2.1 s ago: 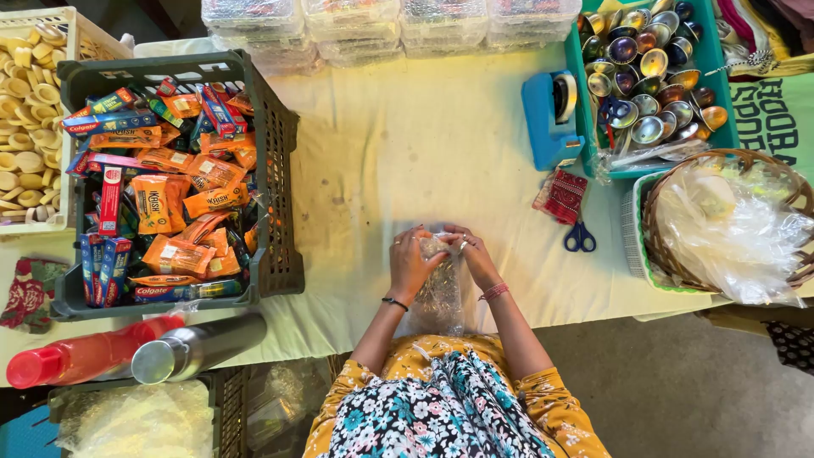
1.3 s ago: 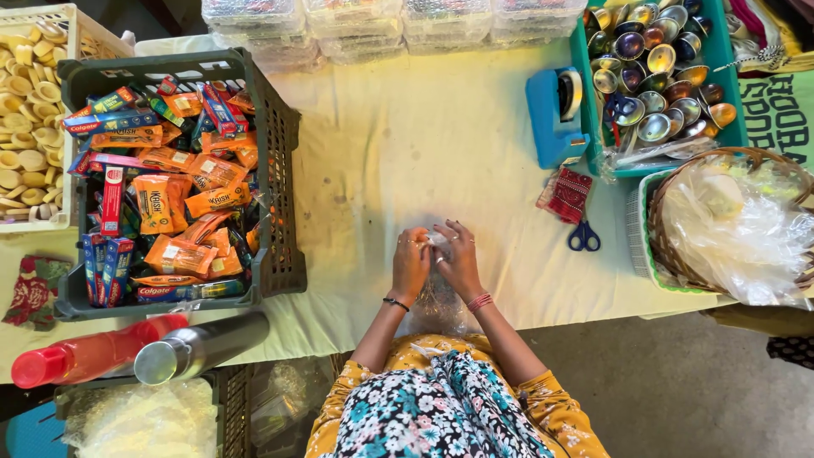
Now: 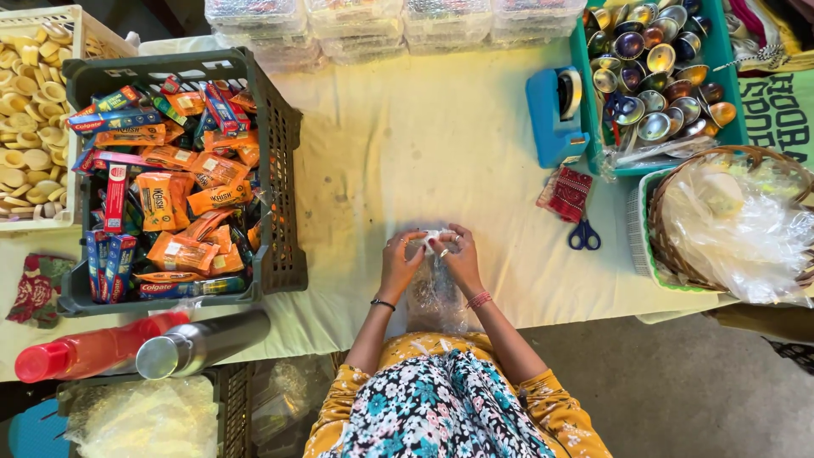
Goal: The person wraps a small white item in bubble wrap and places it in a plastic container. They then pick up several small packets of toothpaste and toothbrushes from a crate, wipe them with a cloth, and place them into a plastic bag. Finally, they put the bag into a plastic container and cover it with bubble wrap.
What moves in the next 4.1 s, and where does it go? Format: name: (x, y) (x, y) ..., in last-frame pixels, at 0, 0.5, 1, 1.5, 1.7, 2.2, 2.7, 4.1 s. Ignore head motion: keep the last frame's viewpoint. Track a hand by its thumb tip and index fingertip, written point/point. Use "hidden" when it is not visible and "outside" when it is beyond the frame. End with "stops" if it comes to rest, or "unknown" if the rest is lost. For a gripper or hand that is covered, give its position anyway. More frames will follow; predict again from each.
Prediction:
bubble-wrapped clear plastic container: (434, 282) (434, 281) (435, 282) (431, 280) (427, 279) (427, 279) (433, 277) (438, 228)
left hand: (424, 248)/(421, 234) (430, 249)/(424, 233) (424, 245)/(417, 231) (420, 242)/(416, 230) (408, 235)/(411, 234) (418, 240)/(414, 235) (426, 247)/(424, 233) (439, 239)/(435, 213)
right hand: (434, 242)/(438, 241) (440, 242)/(439, 237) (442, 243)/(450, 232) (436, 250)/(432, 236) (432, 252)/(425, 238) (424, 276)/(418, 259) (433, 244)/(446, 227) (449, 221)/(455, 222)

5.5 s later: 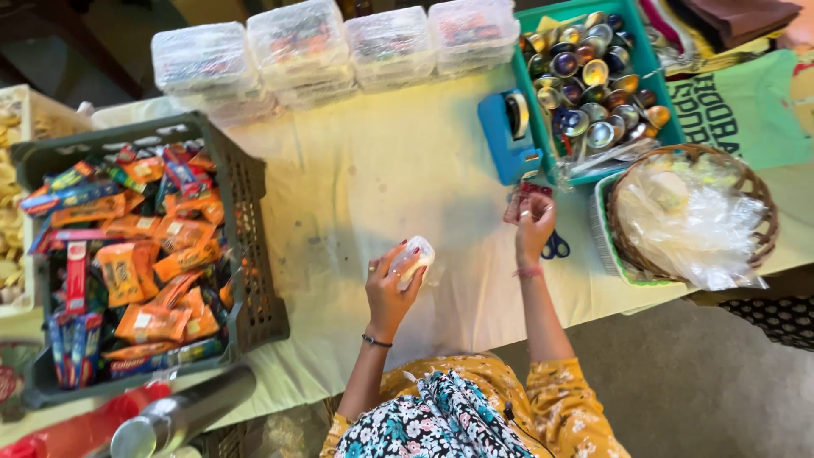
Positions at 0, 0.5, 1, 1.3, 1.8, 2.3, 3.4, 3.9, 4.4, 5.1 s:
bubble-wrapped clear plastic container: (413, 262) (411, 262) (409, 262) (409, 264) (411, 263) (409, 265) (416, 247) (433, 266) (411, 271) (417, 256)
left hand: (421, 268)/(417, 253) (418, 270)/(414, 256) (415, 270)/(412, 255) (417, 272)/(412, 257) (417, 271)/(412, 255) (419, 272)/(412, 258) (360, 260)/(352, 254) (388, 274)/(395, 258) (403, 273)/(397, 258) (409, 241)/(407, 235)
right hand: (528, 200)/(533, 197) (532, 156)/(534, 156) (546, 167)/(540, 163) (540, 178)/(540, 178) (459, 223)/(459, 222) (425, 264)/(428, 261) (458, 266)/(460, 265) (454, 274)/(456, 240) (427, 271)/(424, 255) (423, 241)/(424, 230)

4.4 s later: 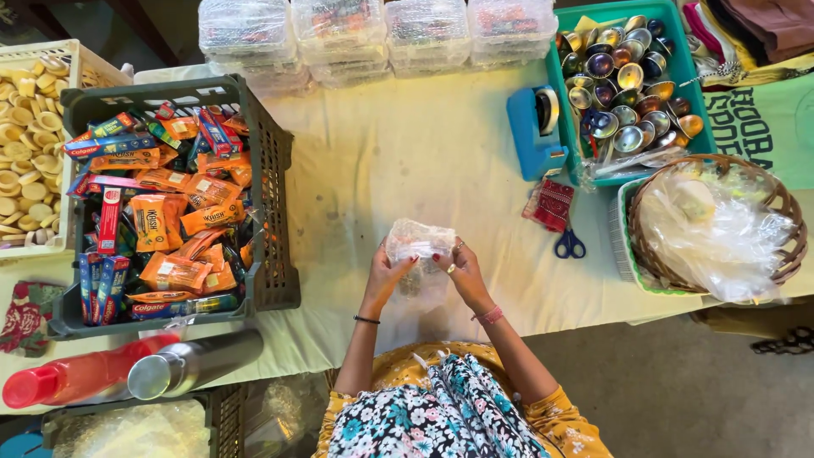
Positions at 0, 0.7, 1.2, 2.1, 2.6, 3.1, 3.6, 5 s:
bubble-wrapped clear plastic container: (421, 256) (428, 241) (427, 244) (431, 239) (430, 238) (431, 243) (425, 243) (428, 237)
left hand: (414, 256)/(409, 241) (423, 226)/(421, 219) (425, 231)/(423, 228) (431, 216)/(426, 208) (420, 206)/(419, 210) (427, 211)/(426, 213) (398, 229)/(406, 228) (417, 245)/(426, 227)
right hand: (437, 257)/(436, 240) (436, 226)/(438, 216) (440, 208)/(439, 205) (446, 227)/(451, 226) (447, 231)/(453, 228) (431, 230)/(441, 225) (438, 217)/(437, 219) (426, 234)/(439, 218)

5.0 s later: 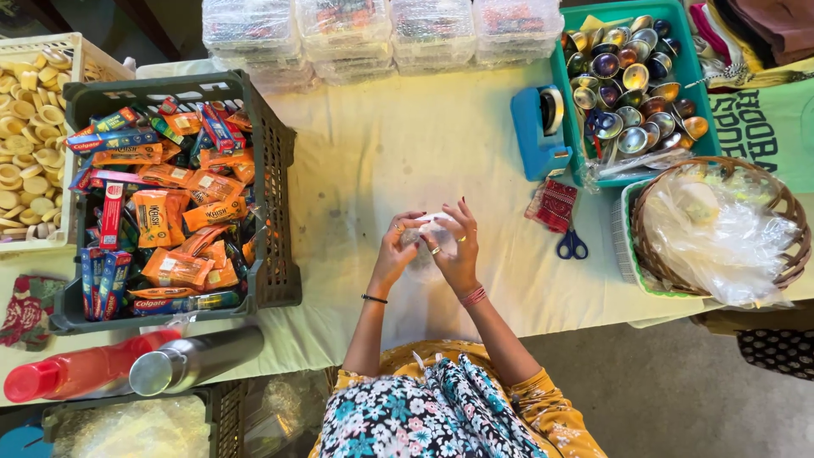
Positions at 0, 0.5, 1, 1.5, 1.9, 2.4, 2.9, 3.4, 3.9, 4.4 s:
bubble-wrapped clear plastic container: (427, 237) (427, 235) (426, 232) (419, 224) (448, 214) (450, 211) (428, 216) (476, 5) (423, 5) (434, 9)
left hand: (416, 244)/(426, 226) (420, 238)/(419, 221) (411, 230)/(410, 220) (408, 222)/(398, 217) (434, 229)/(426, 199) (422, 226)/(415, 212) (396, 224)/(403, 215) (402, 249)/(399, 248) (403, 254)/(399, 251) (403, 246)/(399, 243)
right hand: (426, 234)/(439, 218) (430, 244)/(434, 243) (429, 252)/(424, 234) (415, 249)/(424, 216) (440, 236)/(444, 216) (479, 227)/(466, 202) (457, 214)/(462, 188) (501, 28)/(522, 6) (451, 16)/(478, 8) (455, 125)/(476, 105)

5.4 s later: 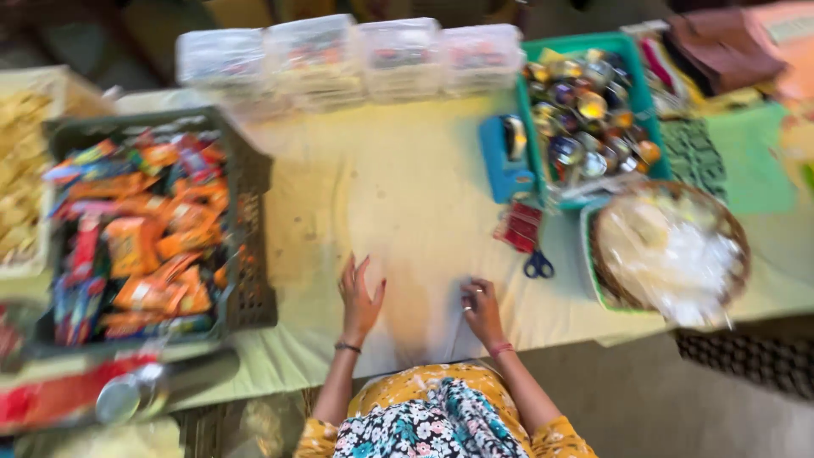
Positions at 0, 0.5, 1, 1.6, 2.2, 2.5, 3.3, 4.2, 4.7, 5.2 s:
red patterned cloth: (519, 225) (519, 225) (519, 225) (519, 225) (519, 225) (519, 225) (519, 225) (424, 261) (428, 241) (422, 256)
small orange packet: (188, 244) (175, 246) (323, 226) (426, 253) (421, 250) (421, 251) (424, 254) hidden hidden (417, 235)
small red toothpaste box: hidden hidden hidden hidden (177, 152) (190, 160) (360, 264) (362, 271) stops
left hand: (383, 281)/(367, 259) (205, 241)/(169, 226) (321, 237)/(307, 224) (214, 160)/(190, 152) (202, 165)/(174, 156) (201, 176)/(185, 172) (357, 281)/(323, 265) (390, 258)/(415, 253) (383, 252)/(424, 233) (391, 252)/(416, 238)
right hand: (464, 298)/(464, 287) (470, 284)/(468, 280) (460, 269)/(448, 272) (432, 250)/(427, 243) (429, 249)/(422, 241) (429, 249)/(423, 241) (432, 253)/(426, 244) (440, 279)/(430, 265) (425, 268)/(420, 246) (425, 272)/(414, 260)

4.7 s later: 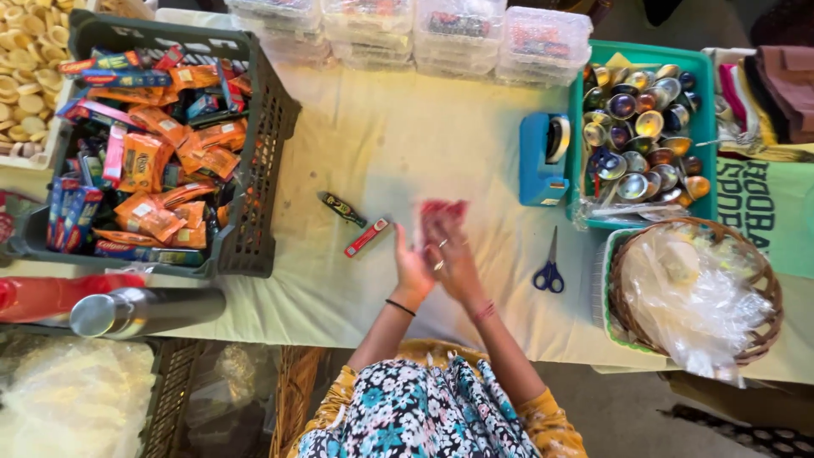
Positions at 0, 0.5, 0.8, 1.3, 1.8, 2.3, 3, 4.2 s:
red patterned cloth: (441, 221) (432, 235) (436, 238) (447, 237) (452, 235) (442, 233) (444, 235) (421, 240)
small orange packet: hidden (430, 212) (430, 229) (430, 257) (428, 251) (421, 243) (436, 237) hidden
left hand: (393, 224)/(437, 213) (400, 225)/(429, 216) (400, 229)/(433, 219) (442, 257)/(441, 241) (440, 255)/(438, 242) (434, 254)/(434, 252) (431, 251)/(432, 248) (420, 256)/(419, 243)
right hand: (431, 249)/(431, 225) (431, 253)/(422, 238) (442, 248)/(453, 212) (457, 237)/(454, 230) (461, 236)/(457, 230) (445, 247)/(440, 244) (445, 246)/(436, 246) (422, 262)/(415, 241)

